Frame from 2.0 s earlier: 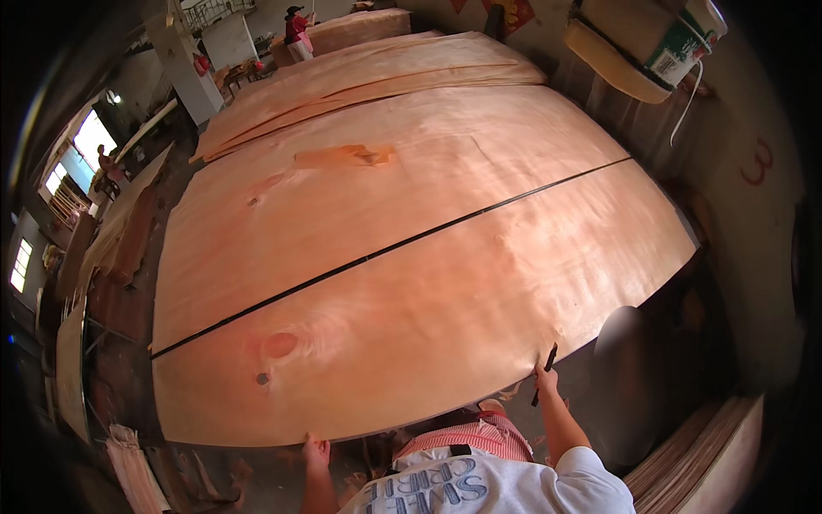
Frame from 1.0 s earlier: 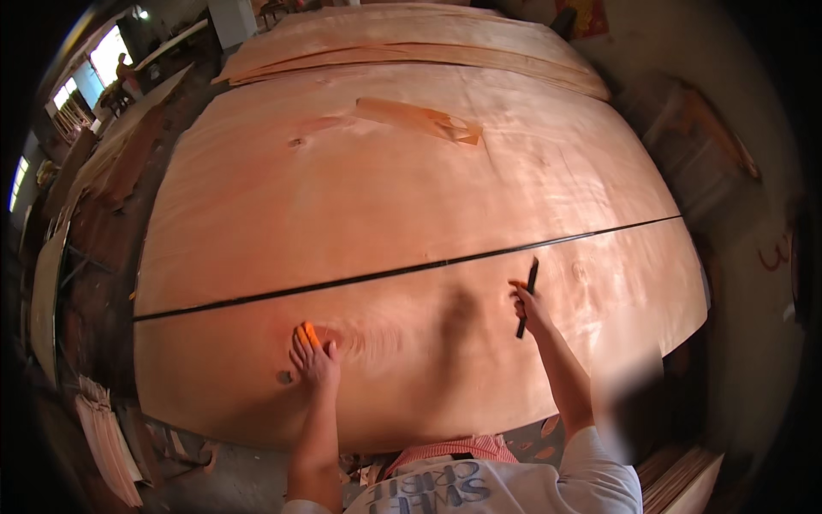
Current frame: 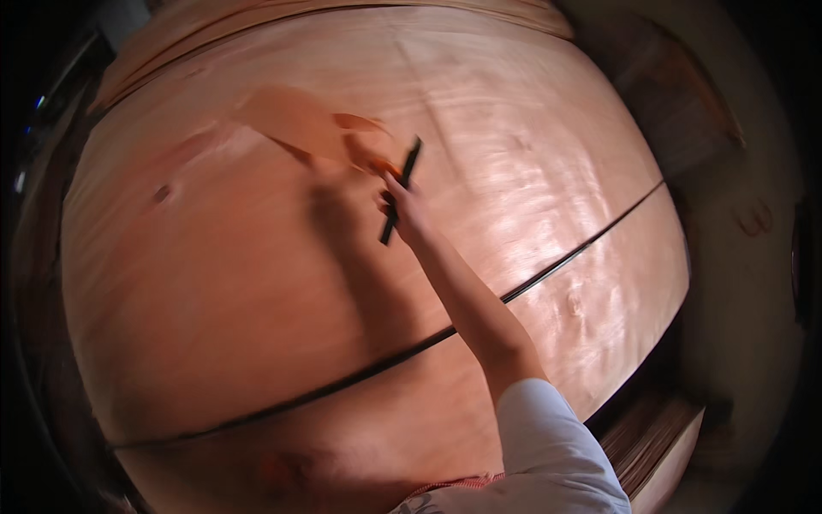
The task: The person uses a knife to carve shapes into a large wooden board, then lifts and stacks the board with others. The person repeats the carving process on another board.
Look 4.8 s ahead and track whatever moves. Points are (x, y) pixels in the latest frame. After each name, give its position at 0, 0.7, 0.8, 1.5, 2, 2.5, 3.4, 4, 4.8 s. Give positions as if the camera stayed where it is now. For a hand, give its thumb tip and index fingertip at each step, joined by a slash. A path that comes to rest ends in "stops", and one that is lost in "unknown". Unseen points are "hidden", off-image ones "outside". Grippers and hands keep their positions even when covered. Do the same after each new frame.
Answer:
black utility knife: (401, 190) (424, 441) (416, 448) (454, 437) (405, 418) (408, 486) (393, 437) (310, 465) (347, 441)
veneer strip with leaf-shaped holes: (321, 131) (356, 377) (356, 377) (356, 377) (343, 381) (352, 457) (315, 494) (306, 492) (296, 501)
left hand: (299, 464)/(265, 452) (301, 461)/(272, 448) (270, 475)/(242, 467) (279, 509)/(250, 501) (225, 455)/(211, 441) (338, 430)/(334, 421) (297, 464)/(286, 463) (285, 469)/(266, 458) (298, 472)/(269, 460)
right hand: (387, 175)/(380, 178) (418, 447)/(415, 445) (421, 453)/(421, 449) (441, 430)/(442, 418) (400, 421)/(407, 415) (412, 487)/(408, 481) (382, 439)/(384, 430) (330, 475)/(306, 455) (359, 435)/(327, 453)

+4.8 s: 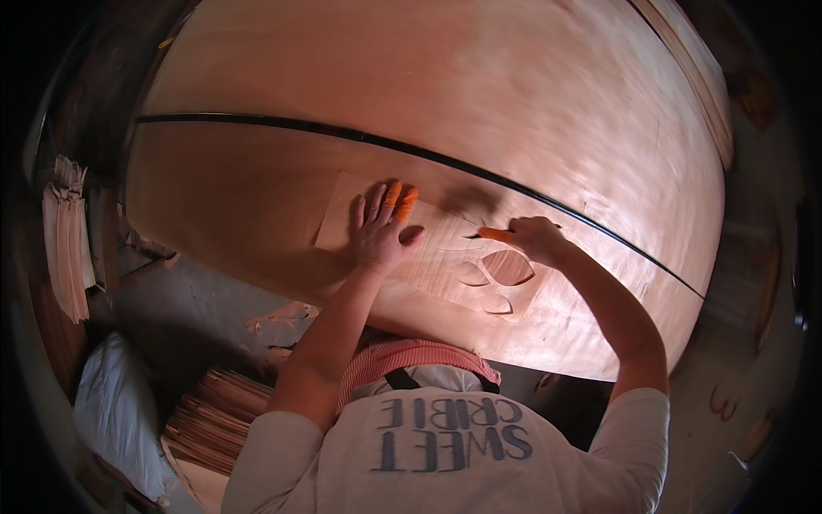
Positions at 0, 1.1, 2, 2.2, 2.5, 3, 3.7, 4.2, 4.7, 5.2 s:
black utility knife: (511, 233) (507, 240) (496, 347) (501, 304) (479, 300) (379, 259) (441, 264) (430, 264) (477, 299) (455, 341)
veneer strip with leaf-shaped holes: (430, 248) (436, 248) (405, 329) (426, 303) (414, 289) (417, 284) (412, 285) (416, 284) (422, 285) (431, 292)
left hand: (420, 230)/(412, 194) (419, 229)/(411, 192) (346, 295)/(338, 284) (367, 252)/(361, 236) (363, 250)/(355, 223) (353, 245)/(357, 223) (372, 255)/(362, 224) (373, 255)/(360, 223) (371, 255)/(358, 220) (374, 255)/(350, 214)
right hand: (520, 238)/(481, 231) (509, 252)/(514, 241) (498, 355)/(504, 348) (502, 311)/(508, 305) (471, 309)/(483, 286) (389, 285)/(384, 259) (464, 265)/(421, 260) (442, 281)/(434, 264) (456, 302)/(481, 284) (463, 341)/(465, 333)

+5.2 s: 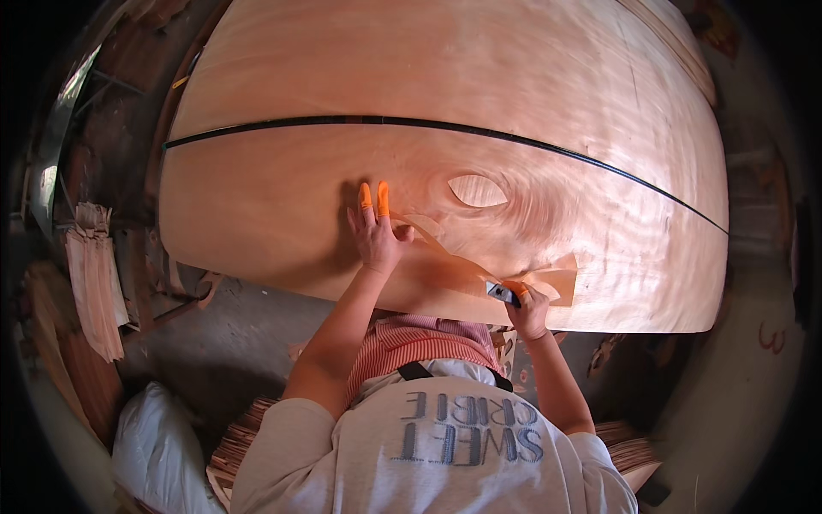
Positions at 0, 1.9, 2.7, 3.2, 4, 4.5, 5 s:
black utility knife: (503, 294) (737, 294) (650, 336) (620, 336) (527, 311) (484, 260) (454, 228)
veneer strip with leaf-shaped holes: (469, 265) (634, 189) stops
white paper tape: hidden (788, 302) (757, 322) (770, 318) (749, 322) stops
left hand: (410, 227)/(383, 187) (531, 322)/(536, 300) (683, 326)/(669, 326) (710, 290)/(705, 236) (448, 279)/(441, 251) (429, 271)/(428, 234) (427, 258)/(428, 235)
right hand: (510, 293)/(511, 282) (747, 284)/(738, 275) (645, 327)/(639, 315) (623, 323)/(619, 313) (513, 326)/(512, 326) (469, 266)/(467, 273) (443, 236)/(443, 240)

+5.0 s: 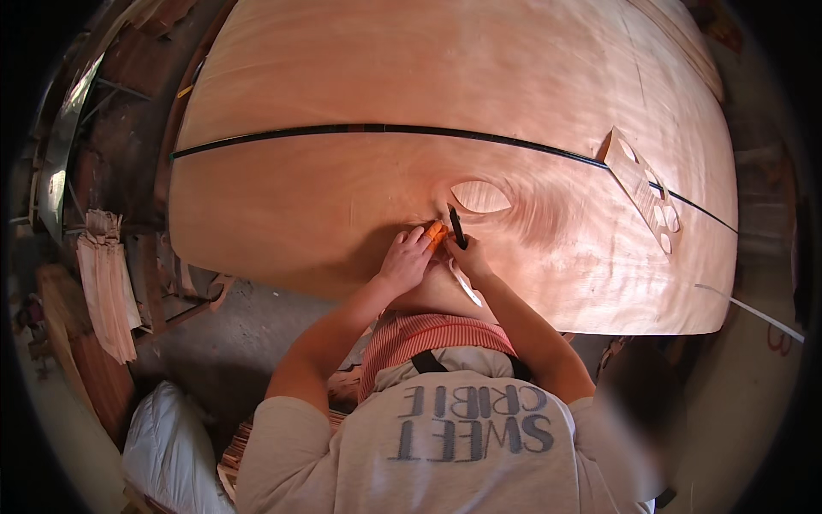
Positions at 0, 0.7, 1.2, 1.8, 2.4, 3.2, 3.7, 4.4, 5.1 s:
black utility knife: (459, 233) (477, 238) (426, 224) (474, 243) (534, 258) (547, 259) (545, 258) (502, 192) (500, 191)
pale leaf-shaped veneer patch: (480, 197) (480, 197) (480, 197) (480, 197) (509, 247) (519, 240) (514, 239) (470, 201) (471, 200)
reddish leaf-shaped veneer piece: hidden hidden hidden hidden (481, 200) (477, 197) (480, 199) (532, 95) (532, 95)
left hand: (432, 263)/(433, 240) (423, 275)/(437, 243) (401, 259)/(392, 226) (406, 273)/(410, 234) (467, 218)/(477, 203) (476, 208)/(475, 187) (476, 192)/(474, 179) (434, 213)/(432, 184) (446, 222)/(451, 198)
right hand: (448, 241)/(449, 245) (466, 250)/(465, 257) (416, 239)/(418, 241) (468, 251)/(469, 257) (528, 246)/(517, 250) (532, 254)/(535, 255) (528, 254)/(533, 257) (493, 207)/(500, 197) (491, 206)/(500, 194)

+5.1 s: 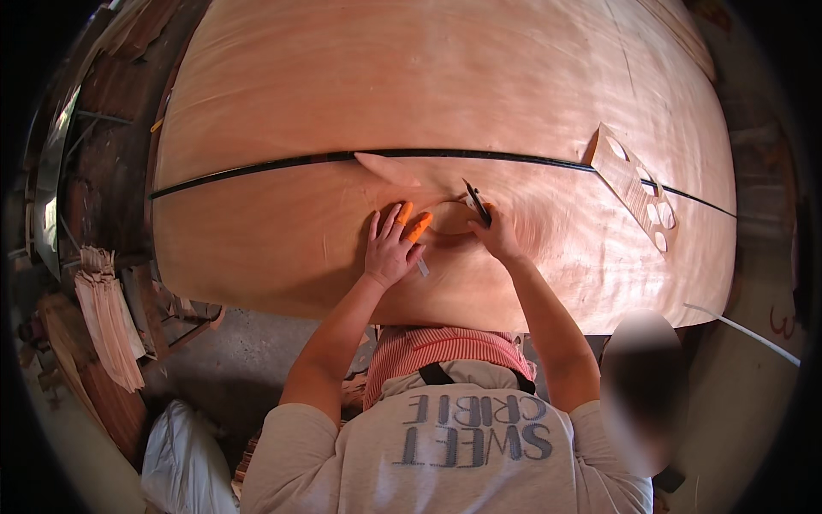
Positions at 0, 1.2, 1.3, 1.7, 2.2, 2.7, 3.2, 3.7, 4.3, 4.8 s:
black utility knife: (479, 206) (441, 203) (441, 202) (449, 219) (493, 213) (502, 228) (540, 263) (510, 287) (500, 379) (614, 340)
large wood veneer sheet: (450, 229) (450, 229) (450, 229) (450, 229) (450, 229) (450, 229) (450, 229) (456, 223) (455, 225) (511, 208)
left hand: (422, 246)/(425, 221) (421, 243)/(413, 215) (421, 243)/(412, 212) (427, 251)/(427, 216) (471, 244)/(474, 226) (464, 256)/(480, 236) (474, 324)/(491, 302) (340, 318)/(354, 324) (331, 322)/(337, 310) (316, 307)/(319, 295)
right hand: (470, 223)/(480, 208) (431, 221)/(437, 227) (432, 221)/(437, 225) (458, 219)/(461, 216) (481, 224)/(483, 230) (490, 238)/(485, 244) (534, 261)/(531, 254) (509, 291)/(507, 282) (499, 376)/(495, 364) (622, 325)/(613, 332)

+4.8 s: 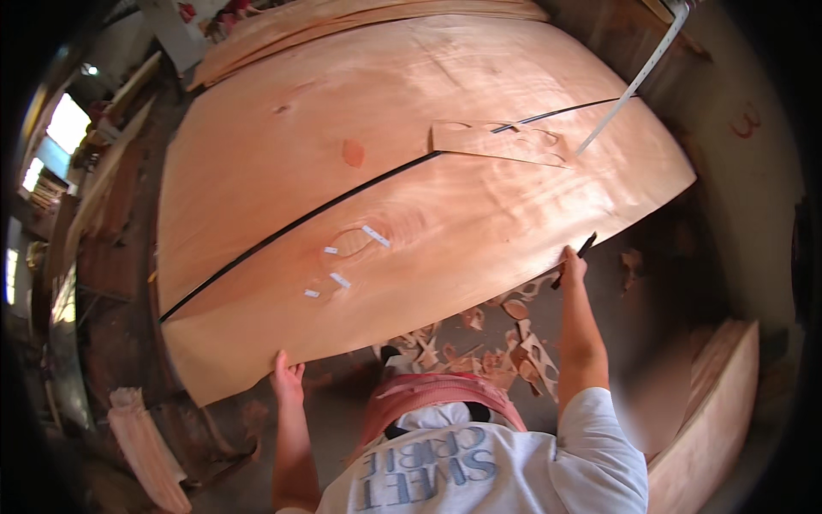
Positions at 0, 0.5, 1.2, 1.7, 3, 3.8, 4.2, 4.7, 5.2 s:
black utility knife: (574, 260) (577, 331) (576, 359) (557, 312) (498, 235) (548, 235) (480, 273) (449, 247) (462, 278)
veneer strip with leaf-shaped holes: (498, 143) (498, 143) (498, 143) (498, 143) (498, 143) (561, 211) (435, 245) (392, 330) (370, 326)
long black rod: (398, 171) (398, 171) (419, 286) (437, 302) (414, 201) (319, 101) stops
large wood veneer sheet: (430, 238) (440, 272) (446, 329) (445, 331) hidden hidden hidden hidden hidden
large wood veneer sheet: (372, 100) (372, 100) (372, 100) (372, 100) (406, 196) (408, 226) (394, 234) stops
left hand: (279, 353)/(283, 349) (308, 427)/(311, 423) (347, 335)/(367, 333) (314, 339)/(340, 327) (278, 288)/(296, 274) (380, 226)/(384, 228) (393, 269)/(378, 237) (311, 321)/(309, 322) (290, 306)/(291, 304)
right hand: (568, 242)/(567, 255) (572, 318)/(572, 327) (569, 347)/(564, 350) (561, 292)/(556, 293) (505, 221)/(495, 205) (559, 232)/(556, 215) (488, 266)/(469, 254) (430, 250)/(423, 241) (473, 272)/(461, 251)

